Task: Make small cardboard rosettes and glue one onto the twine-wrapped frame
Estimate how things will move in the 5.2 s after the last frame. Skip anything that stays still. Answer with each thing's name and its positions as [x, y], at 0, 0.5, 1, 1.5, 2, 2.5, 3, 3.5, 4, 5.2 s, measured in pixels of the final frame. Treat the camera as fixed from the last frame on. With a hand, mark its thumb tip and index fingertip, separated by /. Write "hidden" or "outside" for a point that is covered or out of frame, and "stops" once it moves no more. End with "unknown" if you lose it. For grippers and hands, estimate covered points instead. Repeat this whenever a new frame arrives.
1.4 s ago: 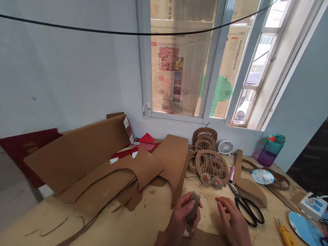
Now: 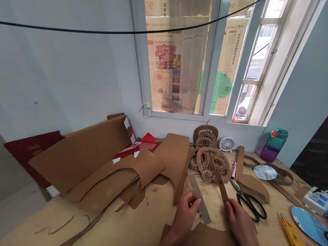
fringed cardboard strip: [199, 199] [205, 208] [211, 217] [214, 221] [213, 216] [215, 204] [213, 182] [209, 186] [205, 189] [211, 184]
fringed cardboard strip: [223, 191] [246, 188] [246, 190] [250, 191] [249, 189] [257, 196] stops
left hand: [202, 200]/[201, 206] [207, 212]/[207, 217] [206, 232]/[209, 235] [205, 238]/[206, 242] [207, 231]/[209, 237] [206, 216]/[209, 218] [198, 197]/[198, 185] [213, 206]/[217, 194] [214, 211]/[217, 207] [210, 208]/[211, 211]
right hand: [227, 203]/[225, 206] [251, 200]/[251, 196] [254, 200]/[255, 198] [263, 200]/[263, 195] [242, 197]/[239, 192] [229, 196]/[223, 198] [235, 201]/[228, 194] [222, 204]/[219, 201] [216, 207]/[216, 208] [214, 210]/[214, 214]

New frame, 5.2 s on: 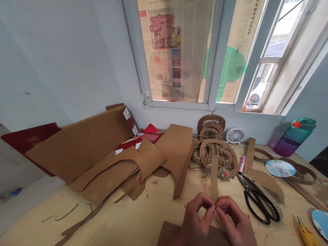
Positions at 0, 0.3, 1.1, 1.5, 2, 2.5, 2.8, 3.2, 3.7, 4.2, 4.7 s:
fringed cardboard strip: [214, 181] [216, 181] [216, 182] [216, 184] [212, 182] [216, 182] [219, 185] [229, 187] [236, 189] [235, 189] [238, 198]
left hand: [212, 208]/[213, 212] [213, 208]/[213, 211] [213, 207]/[210, 208] [212, 208]/[209, 204] [212, 210]/[209, 202] [211, 206]/[217, 207] [213, 206]/[217, 209] [213, 206]/[215, 210] [215, 204]/[215, 201] [215, 202]/[213, 200] [212, 205]/[214, 198]
right hand: [217, 212]/[217, 215] [217, 210]/[216, 213] [215, 207]/[215, 211] [215, 207]/[216, 211] [214, 207]/[216, 212] [217, 210]/[214, 202] [219, 208]/[217, 201] [218, 210]/[217, 206] [219, 208]/[217, 205] [218, 210]/[214, 205] [215, 210]/[214, 205]

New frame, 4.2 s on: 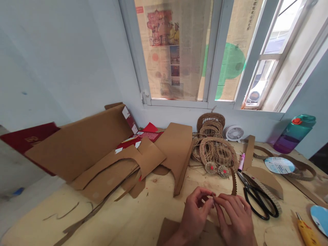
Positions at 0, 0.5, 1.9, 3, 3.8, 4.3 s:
fringed cardboard strip: [235, 186] [237, 195] [232, 198] stops
left hand: [215, 199]/[213, 197] [212, 202]/[214, 195] [214, 202]/[218, 203] [214, 202]/[215, 205] [214, 203]/[218, 205] [212, 206]/[217, 209]
right hand: [217, 206]/[214, 202] [215, 207]/[214, 202] [215, 206]/[215, 206] stops

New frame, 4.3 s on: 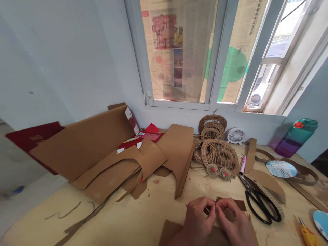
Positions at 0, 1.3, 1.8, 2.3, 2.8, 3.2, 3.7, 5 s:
fringed cardboard strip: [233, 202] [231, 200] [233, 200] [233, 199] [233, 198] [236, 197] [212, 186] [215, 182]
left hand: [214, 208]/[219, 212] [212, 205]/[216, 209] [215, 209]/[219, 213] [214, 206]/[217, 211] [214, 207]/[216, 212] [215, 209]/[222, 203] [220, 210]/[216, 207] [217, 209]/[213, 208]

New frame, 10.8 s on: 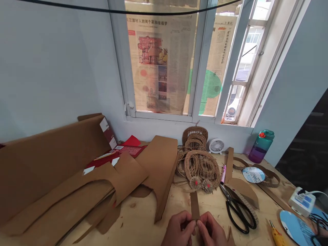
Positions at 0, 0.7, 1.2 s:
fringed cardboard strip: [195, 208] [195, 205] [193, 200]

